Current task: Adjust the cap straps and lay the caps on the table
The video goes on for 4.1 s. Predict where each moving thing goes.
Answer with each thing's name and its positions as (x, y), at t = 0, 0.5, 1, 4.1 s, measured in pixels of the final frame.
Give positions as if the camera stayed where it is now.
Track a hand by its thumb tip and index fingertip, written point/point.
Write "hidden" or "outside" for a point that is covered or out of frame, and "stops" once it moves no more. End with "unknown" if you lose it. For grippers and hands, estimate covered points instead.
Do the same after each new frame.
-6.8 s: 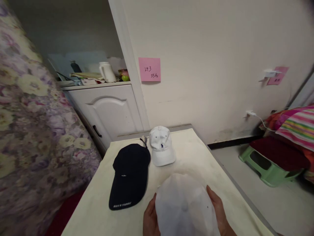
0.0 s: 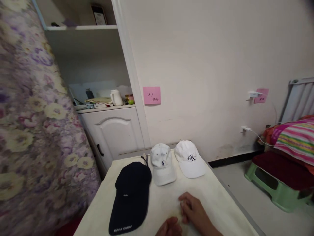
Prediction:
dark navy baseball cap: (132, 194) (132, 194) (132, 194) (185, 221)
right hand: (181, 201)/(181, 201) (179, 212)/(179, 214) (180, 213)/(179, 214) (199, 189)/(199, 201)

